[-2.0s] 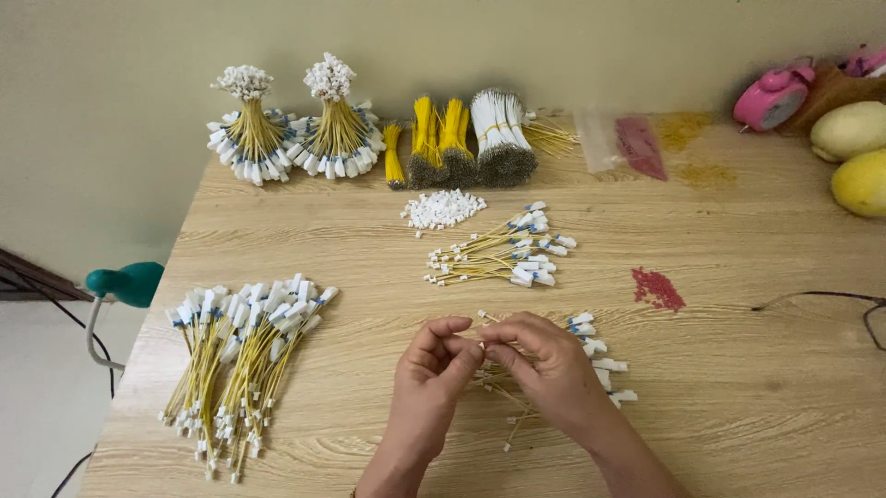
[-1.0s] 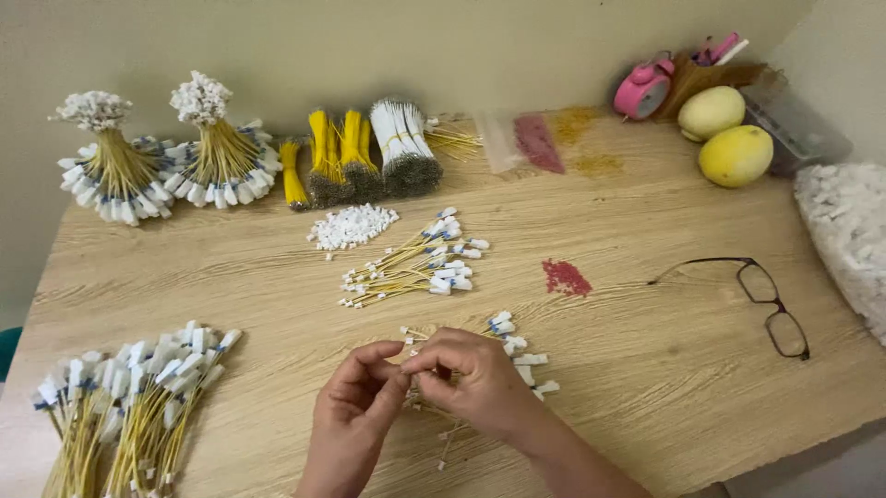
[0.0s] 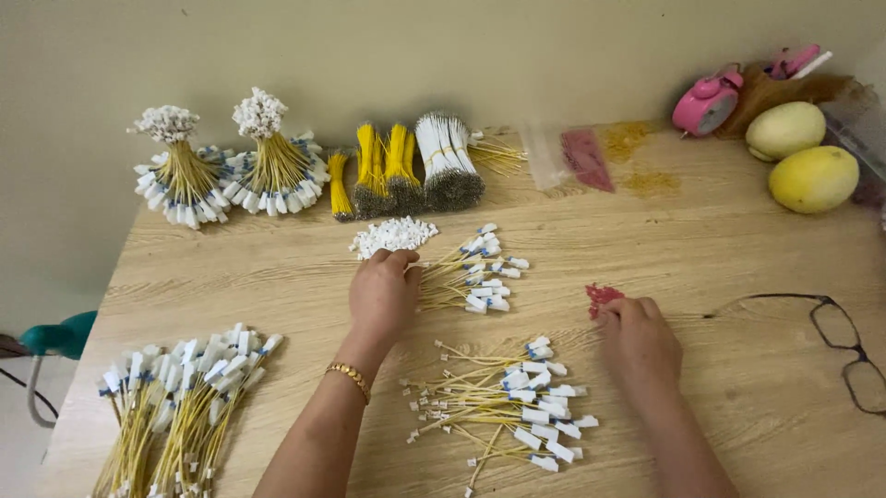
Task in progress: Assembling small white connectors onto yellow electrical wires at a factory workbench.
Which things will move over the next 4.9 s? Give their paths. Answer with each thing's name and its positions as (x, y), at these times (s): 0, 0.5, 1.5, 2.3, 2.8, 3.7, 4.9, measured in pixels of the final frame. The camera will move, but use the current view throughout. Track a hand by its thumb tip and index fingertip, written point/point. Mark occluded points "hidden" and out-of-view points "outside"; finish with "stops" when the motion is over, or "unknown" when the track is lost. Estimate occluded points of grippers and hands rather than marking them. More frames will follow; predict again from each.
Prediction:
yellow wire with white connectors: hidden hidden (421, 273) (432, 357) (427, 377) (438, 374) hidden
left hand: (414, 268)/(412, 258) (425, 265)/(422, 265) (403, 274)/(400, 271) (403, 359)/(400, 353) (415, 379)/(411, 364) (426, 379)/(426, 363) (423, 276)/(419, 268)
right hand: (606, 314)/(610, 313) (609, 308)/(610, 296) (566, 321)/(563, 304) (433, 373)/(428, 362) (430, 385)/(425, 372) (443, 385)/(436, 378) (597, 319)/(608, 321)

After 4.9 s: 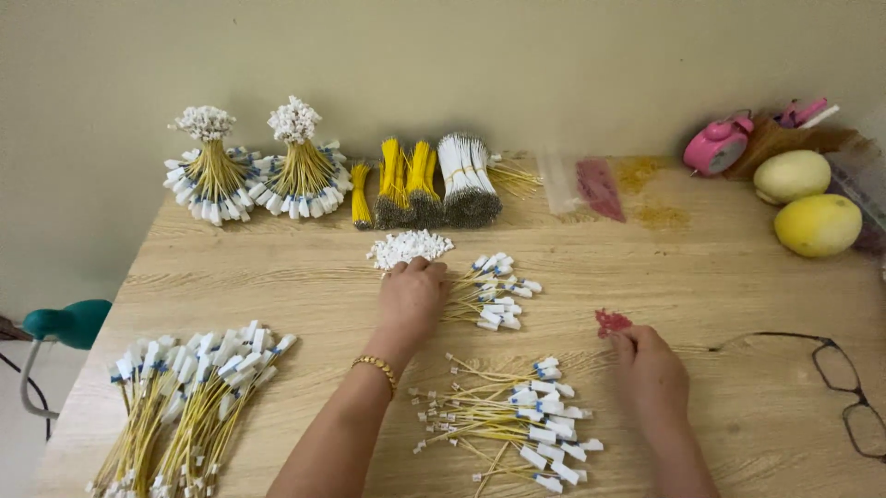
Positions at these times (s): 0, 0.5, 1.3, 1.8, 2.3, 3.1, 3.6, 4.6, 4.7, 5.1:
yellow wire with white connectors: hidden (463, 268) (460, 371) (460, 371) (459, 377) (464, 382) (471, 348) stops
left hand: (446, 280)/(442, 272) (446, 264)/(445, 264) (434, 362)/(434, 361) (429, 375)/(432, 355) (444, 388)/(444, 363) (457, 392)/(455, 362) (428, 371)/(423, 360) (423, 300)/(412, 293) (427, 299)/(418, 293) (424, 292)/(417, 293)
right hand: (613, 335)/(622, 338) (621, 334)/(621, 327) (475, 381)/(466, 372) (465, 383)/(461, 372) (458, 395)/(453, 384) (479, 394)/(472, 385) (621, 345)/(623, 343) (626, 335)/(628, 332) (627, 334)/(625, 325) (623, 339)/(621, 327)

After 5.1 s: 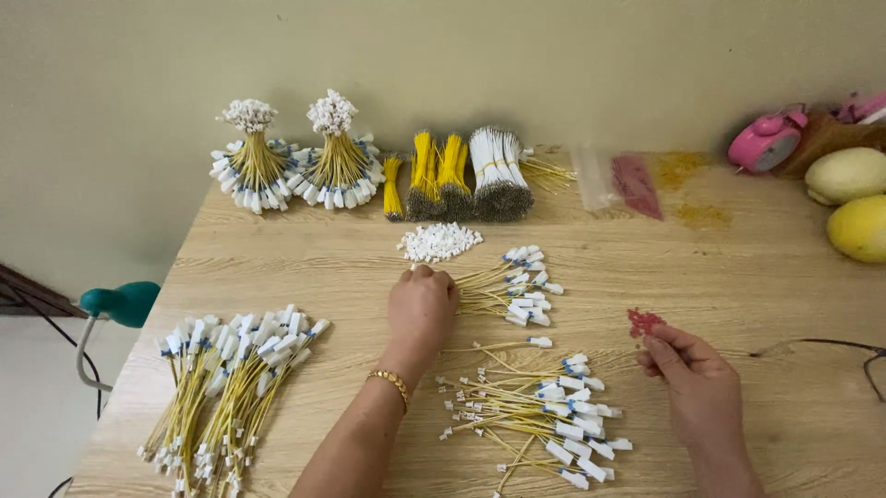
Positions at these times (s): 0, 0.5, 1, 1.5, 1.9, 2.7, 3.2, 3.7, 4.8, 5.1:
yellow wire with white connectors: (468, 282) (481, 277) (487, 353) (499, 373) (497, 371) hidden hidden hidden hidden hidden
left hand: (452, 290)/(445, 291) (460, 288)/(465, 282) (475, 355)/(477, 332) (485, 372)/(483, 342) (483, 371)/(483, 344) (482, 372)/(477, 352) (439, 319)/(434, 304) (437, 302)/(434, 296) (456, 274)/(450, 271) (456, 280)/(458, 271)
right hand: (657, 344)/(655, 332) (598, 348)/(593, 336) (496, 369)/(496, 354) (496, 385)/(492, 370) (494, 386)/(495, 374) (577, 349)/(576, 340) (639, 341)/(650, 340) (634, 343)/(642, 343) (659, 335)/(654, 332) (628, 338)/(623, 325)

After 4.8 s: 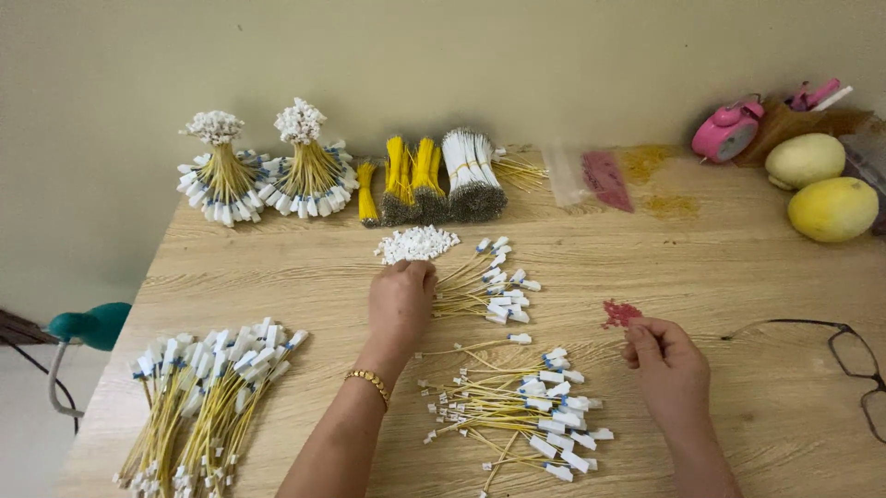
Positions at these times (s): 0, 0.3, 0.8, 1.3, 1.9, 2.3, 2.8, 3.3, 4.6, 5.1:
yellow wire with white connectors: (448, 277) (456, 287) (463, 372) (472, 392) (470, 393) (481, 396) hidden hidden hidden hidden
yellow wire with white connectors: hidden hidden hidden hidden hidden hidden hidden hidden (455, 281) (463, 308)
left hand: (435, 281)/(430, 279) (434, 288)/(435, 279) (447, 374)/(447, 352) (459, 396)/(457, 365) (450, 395)/(446, 359) (467, 401)/(465, 365) (424, 354)/(415, 336) (410, 297)/(404, 291) (423, 285)/(424, 282) (439, 319)/(444, 310)
right hand: (636, 331)/(632, 327) (604, 335)/(598, 323) (473, 387)/(467, 371) (473, 398)/(473, 382) (478, 404)/(468, 395) (490, 406)/(482, 395) (614, 336)/(625, 331) (615, 329)/(625, 331) (616, 331)/(611, 325) (568, 340)/(562, 331)

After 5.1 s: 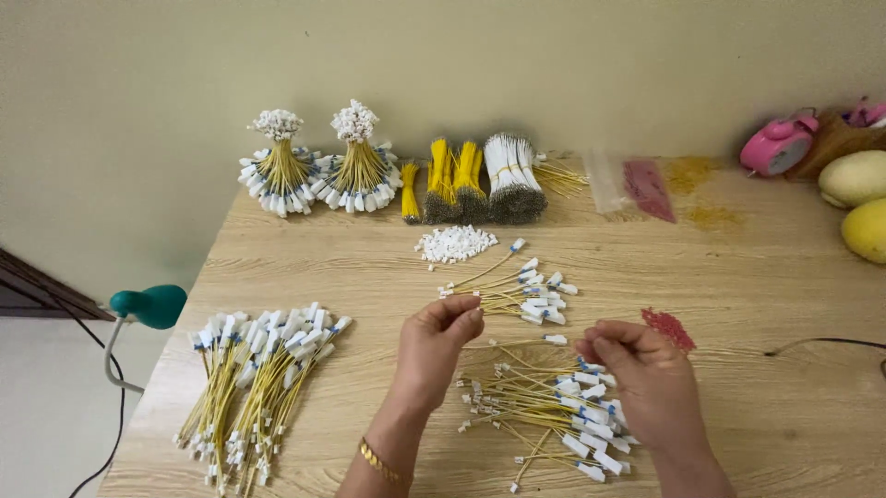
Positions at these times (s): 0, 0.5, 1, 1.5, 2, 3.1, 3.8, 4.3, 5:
yellow wire with white connectors: (498, 303) (514, 353) (502, 371) (507, 380) (505, 382) (511, 368) (511, 368) (511, 368) hidden
yellow wire with white connectors: hidden hidden hidden hidden hidden hidden hidden (476, 283) (492, 350)
left hand: (477, 311)/(481, 302) (475, 339)/(470, 336) (485, 374)/(478, 352) (495, 383)/(491, 359) (491, 381)/(487, 354) (443, 299)/(441, 285) (455, 281)/(445, 284) (451, 281)/(444, 284) (467, 354)/(468, 345)
right hand: (604, 340)/(597, 331) (540, 361)/(531, 350) (505, 382)/(500, 368) (509, 388)/(511, 378) (511, 392)/(502, 380) (628, 327)/(637, 322) (623, 328)/(628, 324) (639, 327)/(640, 321) (513, 368)/(507, 355)

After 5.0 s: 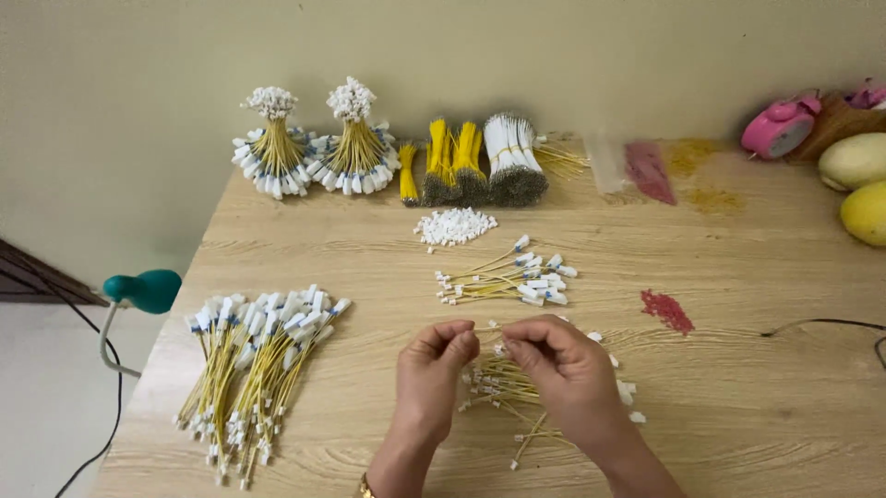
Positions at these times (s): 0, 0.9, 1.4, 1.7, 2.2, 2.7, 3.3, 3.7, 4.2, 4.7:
yellow wire with white connectors: (493, 331) (493, 360) (497, 362) (496, 367) hidden hidden hidden hidden hidden hidden
yellow wire with white connectors: hidden hidden hidden hidden hidden hidden hidden (471, 279) (495, 302) (492, 348)
left hand: (467, 335)/(469, 326) (479, 361)/(469, 340) (478, 364)/(472, 339) (483, 373)/(478, 343) (464, 360)/(466, 346) (441, 279)/(435, 268) (444, 291)/(439, 288) (446, 276)/(442, 277) (461, 315)/(464, 304) (470, 347)/(461, 336)
right hand: (514, 347)/(508, 335) (495, 363)/(491, 355) (501, 368)/(498, 360) (508, 369)/(500, 363) (612, 319)/(610, 306) (640, 314)/(643, 309) (651, 309)/(657, 309) (659, 312)/(648, 310) (539, 328)/(530, 313) (502, 352)/(497, 339)

